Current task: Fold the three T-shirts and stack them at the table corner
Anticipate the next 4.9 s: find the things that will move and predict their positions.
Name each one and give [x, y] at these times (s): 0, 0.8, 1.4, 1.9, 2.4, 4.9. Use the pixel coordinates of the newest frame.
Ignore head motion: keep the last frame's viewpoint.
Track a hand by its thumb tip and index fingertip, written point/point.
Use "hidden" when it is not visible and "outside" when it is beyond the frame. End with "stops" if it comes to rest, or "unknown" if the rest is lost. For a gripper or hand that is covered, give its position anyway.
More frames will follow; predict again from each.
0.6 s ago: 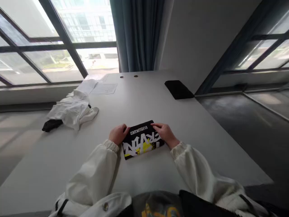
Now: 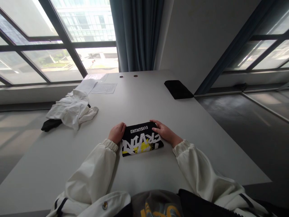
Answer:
black T-shirt with white and yellow print: [142, 139] [142, 139] [145, 139] [171, 85] [178, 88] [180, 90]
right hand: [152, 129]/[149, 121] [152, 130]/[148, 123] [156, 131]/[150, 122] [178, 75]/[173, 69] [179, 96]/[175, 94] [193, 92]/[193, 91]

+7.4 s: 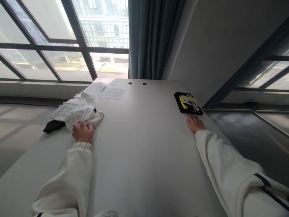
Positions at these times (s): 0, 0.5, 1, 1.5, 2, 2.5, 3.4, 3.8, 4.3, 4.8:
white T-shirt: [74, 111] [75, 111] [76, 111] [74, 112] [87, 118] [87, 118] [81, 114] [82, 115] [89, 116] [111, 127]
left hand: [92, 125]/[87, 121] [81, 124]/[69, 124] [85, 124]/[79, 126] [87, 127]/[85, 126] [119, 136]/[118, 131] [100, 127]/[92, 124] [99, 124]/[90, 123] [92, 126]/[88, 126] [119, 117]/[120, 116] [110, 136]/[111, 130]

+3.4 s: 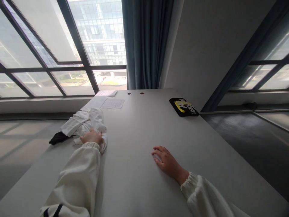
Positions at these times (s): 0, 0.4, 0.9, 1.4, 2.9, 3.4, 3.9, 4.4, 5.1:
white T-shirt: [86, 124] [87, 125] [94, 124] [113, 134] [144, 142] [146, 141] [147, 142] [149, 147] [149, 148]
left hand: [102, 132]/[94, 132] [96, 134]/[92, 134] [120, 123]/[121, 122] [113, 142]/[113, 137] [127, 150]/[126, 144] [127, 149]/[128, 147] [150, 170]/[150, 165] [125, 139]/[124, 132] [112, 141]/[112, 142]
right hand: [156, 159]/[152, 156] [156, 159]/[152, 156] [156, 157]/[152, 155] [150, 159]/[144, 151] [171, 143]/[169, 141] [157, 164]/[153, 154] [173, 141]/[173, 141] [185, 138]/[183, 137] [186, 144]/[182, 142]

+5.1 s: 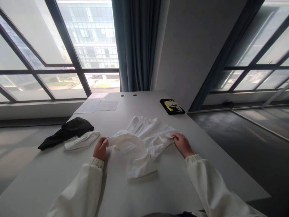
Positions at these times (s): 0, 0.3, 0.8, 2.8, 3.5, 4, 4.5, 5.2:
white T-shirt: [142, 143] [144, 144] [148, 152] [140, 149] [142, 149] [144, 148] stops
left hand: [107, 140]/[108, 141] [91, 155]/[90, 157] [94, 153]/[92, 149] [106, 122]/[108, 122] [112, 129]/[112, 128] [131, 127]/[125, 123] [130, 122]/[125, 118] [124, 121]/[120, 118]
right hand: [175, 138]/[171, 136] [192, 137]/[188, 136] [212, 139]/[207, 136] [170, 132]/[171, 127] [170, 132]/[171, 127] [170, 132]/[172, 127] [170, 126]/[172, 123] [185, 125]/[185, 122]

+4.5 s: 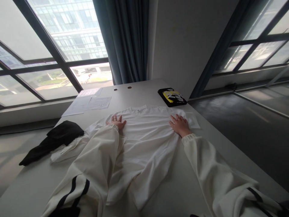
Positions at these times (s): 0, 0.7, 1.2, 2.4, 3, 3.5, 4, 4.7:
left hand: [126, 121]/[120, 116] [118, 120]/[114, 117] [118, 120]/[114, 117] [117, 120]/[114, 117] [118, 120]/[114, 117] [116, 120]/[112, 117] [117, 120]/[113, 116] [112, 125]/[112, 121]
right hand: [170, 121]/[172, 116] [187, 118]/[187, 114] [180, 121]/[178, 117] [179, 120]/[181, 116] [179, 118]/[183, 115] [179, 119]/[183, 115] [173, 120]/[173, 116] [159, 130]/[155, 128]

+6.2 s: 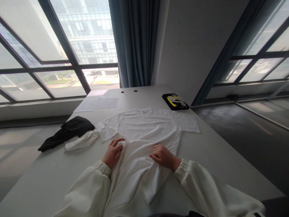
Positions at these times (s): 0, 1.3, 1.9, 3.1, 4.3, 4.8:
white T-shirt: [142, 149] [150, 158] [151, 155] [154, 155] [154, 155] [158, 154]
left hand: [119, 151]/[122, 153] [109, 152]/[110, 147] [117, 141]/[118, 135] [107, 132]/[103, 126] unknown
right hand: [149, 155]/[157, 161] [186, 164]/[191, 167] [178, 132]/[177, 126] [187, 130]/[187, 126] stops

